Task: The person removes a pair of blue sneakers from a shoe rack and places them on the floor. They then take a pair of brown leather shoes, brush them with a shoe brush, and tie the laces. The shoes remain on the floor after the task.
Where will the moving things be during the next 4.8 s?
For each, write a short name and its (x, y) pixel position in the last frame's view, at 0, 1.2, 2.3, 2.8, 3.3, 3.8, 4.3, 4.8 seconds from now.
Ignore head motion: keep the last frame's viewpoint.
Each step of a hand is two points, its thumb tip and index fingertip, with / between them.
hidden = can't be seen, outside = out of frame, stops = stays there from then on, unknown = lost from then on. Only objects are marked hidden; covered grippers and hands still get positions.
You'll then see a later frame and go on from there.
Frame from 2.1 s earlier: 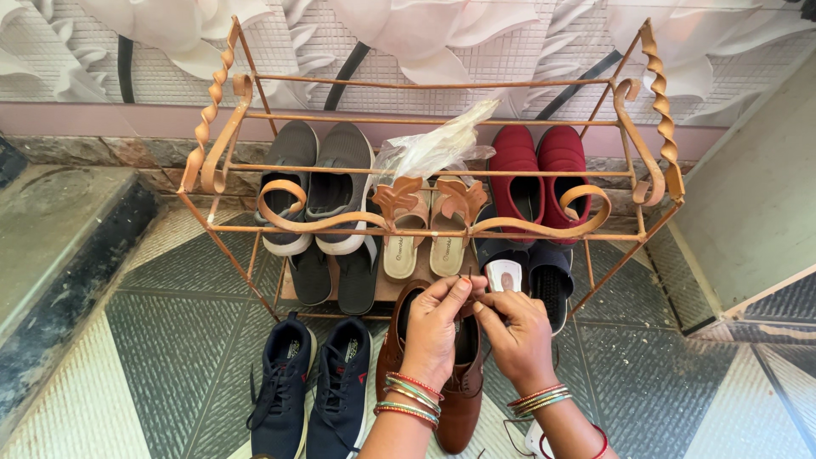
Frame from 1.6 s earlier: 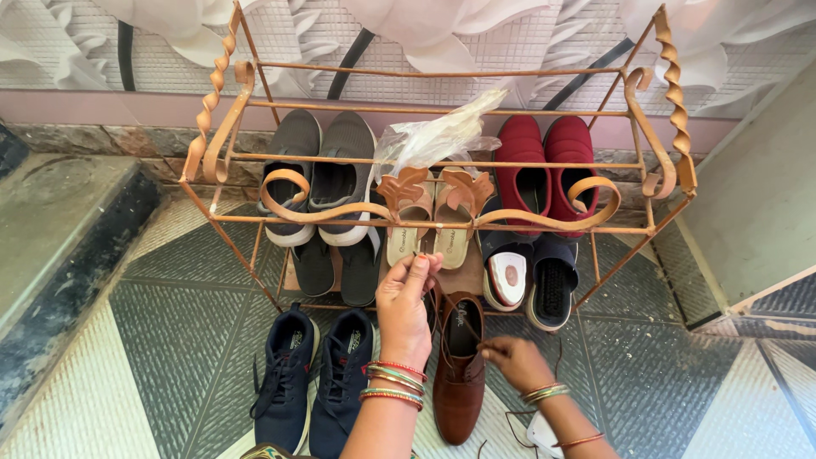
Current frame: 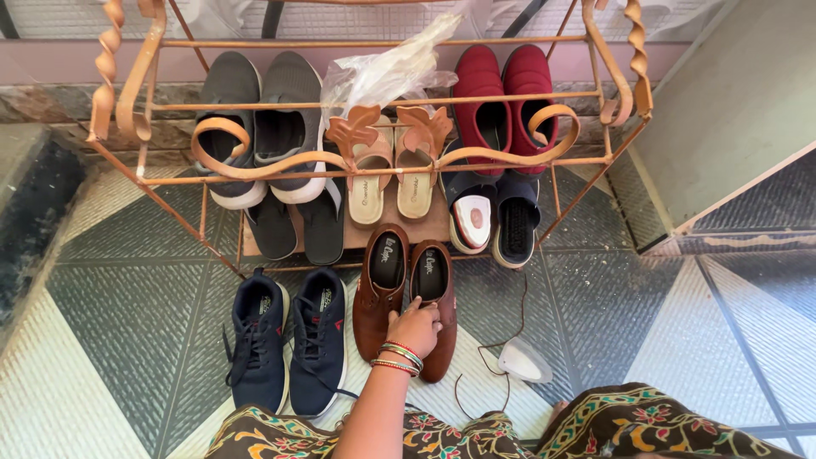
brown shoelace: (430, 310) (436, 318) (454, 265) (461, 262) (463, 269) (467, 273) (456, 270) (437, 284)
left hand: (437, 326)/(437, 325) (436, 307)/(432, 310) (452, 235)/(462, 230) (461, 249)/(473, 254) (456, 266)/(464, 251) (416, 329)/(432, 319) (455, 304)/(454, 303) (430, 271)/(434, 280)
right hand: outside (447, 335)/(462, 342) (463, 246)/(465, 236) (470, 254)/(476, 238) (478, 232)/(477, 230) (495, 213)/(493, 213) (493, 204)/(490, 202) (447, 306)/(453, 288)

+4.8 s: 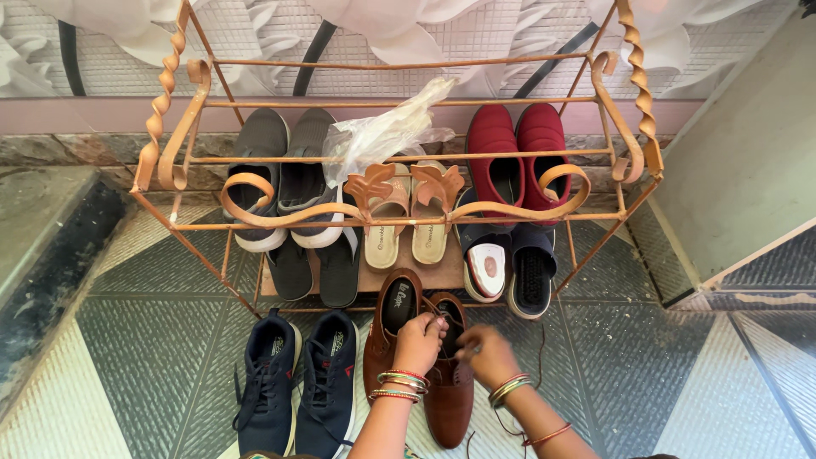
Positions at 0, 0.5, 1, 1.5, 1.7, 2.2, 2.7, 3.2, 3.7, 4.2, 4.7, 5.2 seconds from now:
brown shoelace: (449, 331) (442, 342) (454, 333) (454, 337) (455, 337) (441, 355) (436, 370) (433, 370) (436, 367) (431, 360) (437, 380) (440, 380)
left hand: (441, 318)/(445, 328) (423, 331)/(407, 312) (455, 378)/(457, 364) (451, 383)/(453, 367) (443, 384)/(443, 368) (430, 380)/(424, 358) (425, 378)/(423, 372) (428, 380)/(424, 373) (421, 381)/(425, 381) (424, 327)/(424, 327) (425, 380)/(443, 372) (432, 384)/(439, 381)
right hand: (458, 355)/(465, 336) (462, 325)/(459, 328) (456, 307)/(447, 310) (449, 306)/(440, 308) (457, 302)/(446, 305) (450, 349)/(454, 344) (442, 377)/(447, 374) (439, 379)/(441, 374) (439, 377)/(438, 372) (428, 354)/(424, 357) (442, 369)/(436, 382) (445, 421)/(445, 434)

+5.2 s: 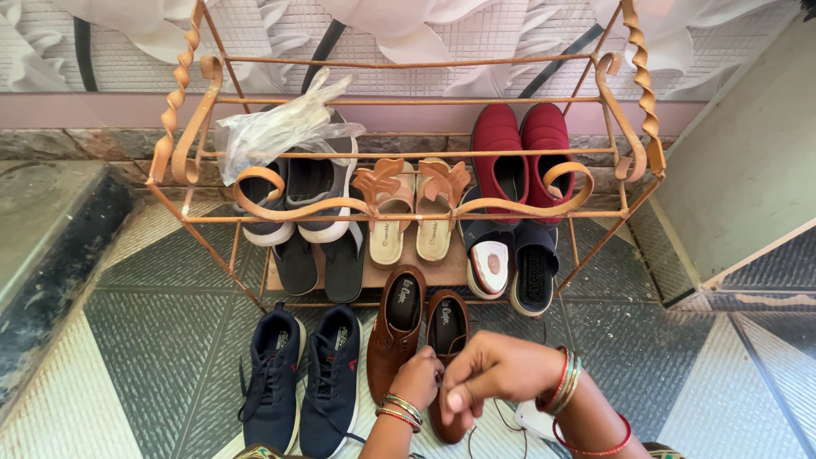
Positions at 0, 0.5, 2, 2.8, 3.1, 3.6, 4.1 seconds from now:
brown shoelace: (444, 370) (456, 352) (441, 357) (437, 345) (431, 346) (451, 354) (463, 357)
left hand: (434, 376)/(441, 374) (432, 389)/(445, 388) (426, 328)/(425, 334) (451, 319)/(450, 307) (431, 299)/(434, 291) (442, 359)/(444, 350) (454, 357)/(453, 355)
right hand: (450, 403)/(450, 417) (466, 312)/(454, 324) (448, 329)/(450, 330) (444, 359)/(445, 352) (450, 354)/(452, 351) (459, 355)/(463, 352) (468, 365)/(473, 342)

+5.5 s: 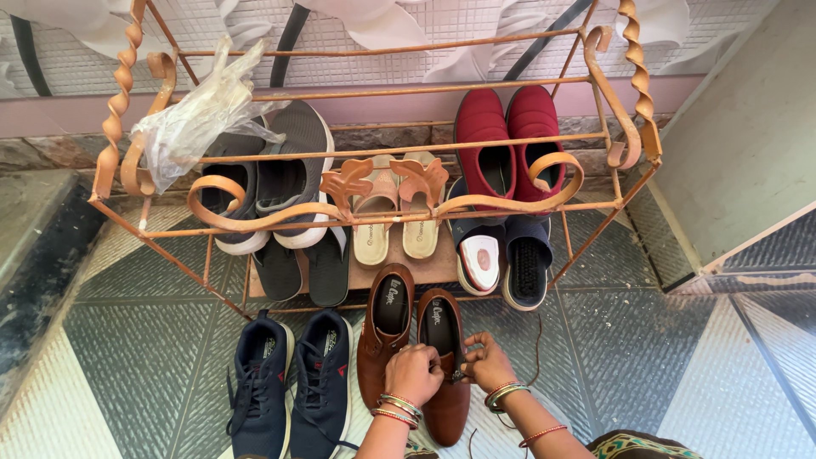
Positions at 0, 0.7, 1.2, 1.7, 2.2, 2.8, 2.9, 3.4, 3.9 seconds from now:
brown shoelace: (455, 372) (453, 372) (463, 369) (505, 351) (497, 366) (432, 371) stops
left hand: (435, 368)/(434, 367) (440, 376)/(439, 376) (441, 387)/(442, 372) (416, 402)/(424, 372) (420, 390)/(420, 350) (413, 380)/(425, 365) (412, 382)/(425, 369) (422, 369)/(426, 369) (425, 372)/(430, 373)
right hand: (464, 367)/(467, 344) (465, 364)/(468, 347) (481, 366)/(476, 355) (617, 300)/(608, 299) (514, 298)/(505, 295) (439, 361)/(446, 360) (441, 365)/(449, 362) (446, 374)/(448, 374) (437, 381)/(438, 391)

